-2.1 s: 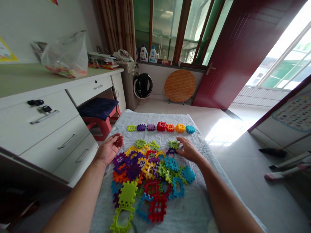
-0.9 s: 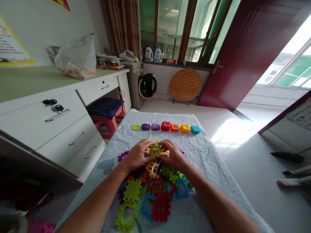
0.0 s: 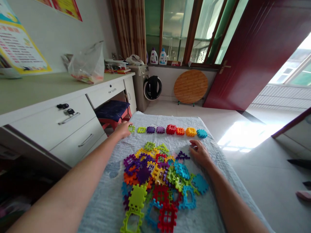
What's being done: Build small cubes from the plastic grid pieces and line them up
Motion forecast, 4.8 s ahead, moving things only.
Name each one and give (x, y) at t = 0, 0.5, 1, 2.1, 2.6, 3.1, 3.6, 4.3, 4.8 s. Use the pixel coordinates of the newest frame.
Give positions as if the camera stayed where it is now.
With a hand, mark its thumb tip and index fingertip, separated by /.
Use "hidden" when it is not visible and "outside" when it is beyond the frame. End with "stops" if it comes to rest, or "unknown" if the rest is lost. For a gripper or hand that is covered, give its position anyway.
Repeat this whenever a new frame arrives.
lime green grid piece: (149, 146) (149, 146) (149, 146) (131, 128) (133, 128) (134, 129) (131, 129) stops
yellow window grid piece: hidden hidden hidden hidden hidden (141, 153) (141, 154) (147, 140) (162, 152)
left hand: (129, 133)/(133, 126) (133, 133)/(135, 127) (148, 146)/(152, 139) (128, 131)/(131, 124) (129, 133)/(135, 127) (129, 134)/(134, 125) (139, 150)/(142, 148) (146, 141)/(146, 138) (144, 146)/(148, 143)

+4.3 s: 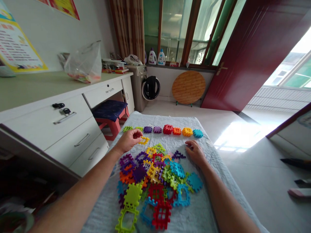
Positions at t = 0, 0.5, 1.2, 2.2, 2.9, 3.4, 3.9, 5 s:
yellow window grid piece: (144, 140) (158, 151) (158, 151) (158, 151) (158, 151) (165, 145) (188, 130) (187, 130)
left hand: (143, 140)/(143, 138) (140, 145)/(145, 142) (142, 151)/(143, 149) (135, 145)/(135, 142) (131, 142)/(131, 140) (133, 143)/(133, 141) stops
right hand: (188, 148)/(185, 144) (187, 148)/(185, 145) (186, 149)/(184, 145) (185, 150)/(183, 147) (170, 155)/(167, 148) (165, 150)/(163, 141) (189, 133)/(187, 127) (168, 154)/(164, 152)

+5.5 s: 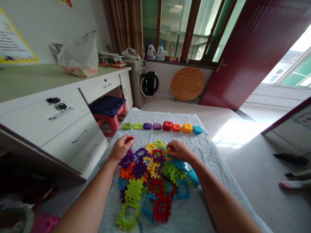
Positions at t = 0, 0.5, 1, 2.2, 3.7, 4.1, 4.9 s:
yellow frame piece: (168, 152) (171, 147) (173, 145) (188, 126) stops
blue window grid piece: (181, 165) (181, 165) (181, 165) (181, 165) (195, 155) (188, 159) (187, 154)
blue arch frame piece: hidden hidden hidden (177, 159) (177, 159) (178, 159) (182, 154)
right hand: (169, 152)/(167, 150) (170, 148)/(171, 145) (172, 148)/(171, 139) (195, 129)/(194, 122) (189, 160)/(186, 149) (184, 160)/(180, 158) (183, 152)/(183, 145)

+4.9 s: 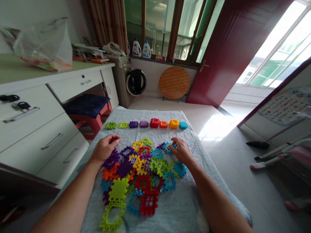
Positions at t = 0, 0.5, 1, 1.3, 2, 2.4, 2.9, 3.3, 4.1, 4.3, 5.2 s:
blue window grid piece: (172, 147) (168, 147) (179, 147) (178, 147) (186, 125) (182, 123) stops
blue arch frame piece: (167, 148) (168, 148) (179, 149) (178, 148) (186, 126) (183, 124) (183, 124) hidden hidden hidden hidden
right hand: (169, 147)/(170, 141) (166, 150)/(170, 143) (179, 151)/(177, 143) (177, 152)/(176, 142) (187, 130)/(186, 123) (184, 127)/(182, 120) (184, 126)/(183, 117) (175, 152)/(173, 148) (163, 155)/(158, 149) (163, 157)/(157, 149) (178, 165)/(176, 157)

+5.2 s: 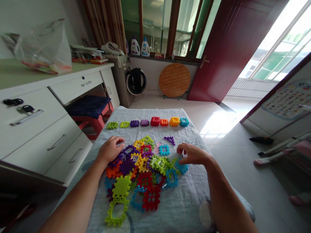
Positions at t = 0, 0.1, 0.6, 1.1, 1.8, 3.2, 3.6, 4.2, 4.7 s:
blue square frame piece: (164, 150) (164, 150) (164, 150) (164, 150) (164, 151) (184, 122) (184, 121) hidden hidden
solid blue square piece: (182, 166) (181, 165) (174, 149) (166, 149) (165, 149) (184, 120) stops
right hand: (180, 162)/(177, 154) (181, 167)/(179, 157) (174, 154)/(168, 141) (166, 154)/(161, 139) (167, 155)/(161, 141) (187, 122)/(183, 112) (187, 123)/(183, 112) (175, 147)/(172, 142) (168, 148)/(164, 149)

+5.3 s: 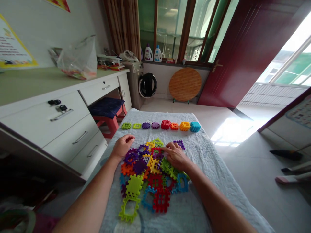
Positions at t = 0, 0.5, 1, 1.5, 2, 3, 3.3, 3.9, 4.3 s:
lime green frame piece: hidden (168, 149) (171, 147) (173, 145) hidden hidden hidden hidden hidden
solid lime green square piece: hidden hidden hidden (167, 161) (172, 148) stops
left hand: (134, 139)/(135, 139) (138, 143)/(138, 141) (139, 144)/(139, 143) (144, 146)/(143, 143) stops
right hand: (167, 155)/(160, 150) (171, 153)/(172, 151) (174, 152)/(173, 151) (164, 170)/(160, 155) (171, 152)/(171, 144) (176, 150)/(175, 144) (180, 149)/(178, 143) (180, 151)/(176, 142) (179, 152)/(175, 141)

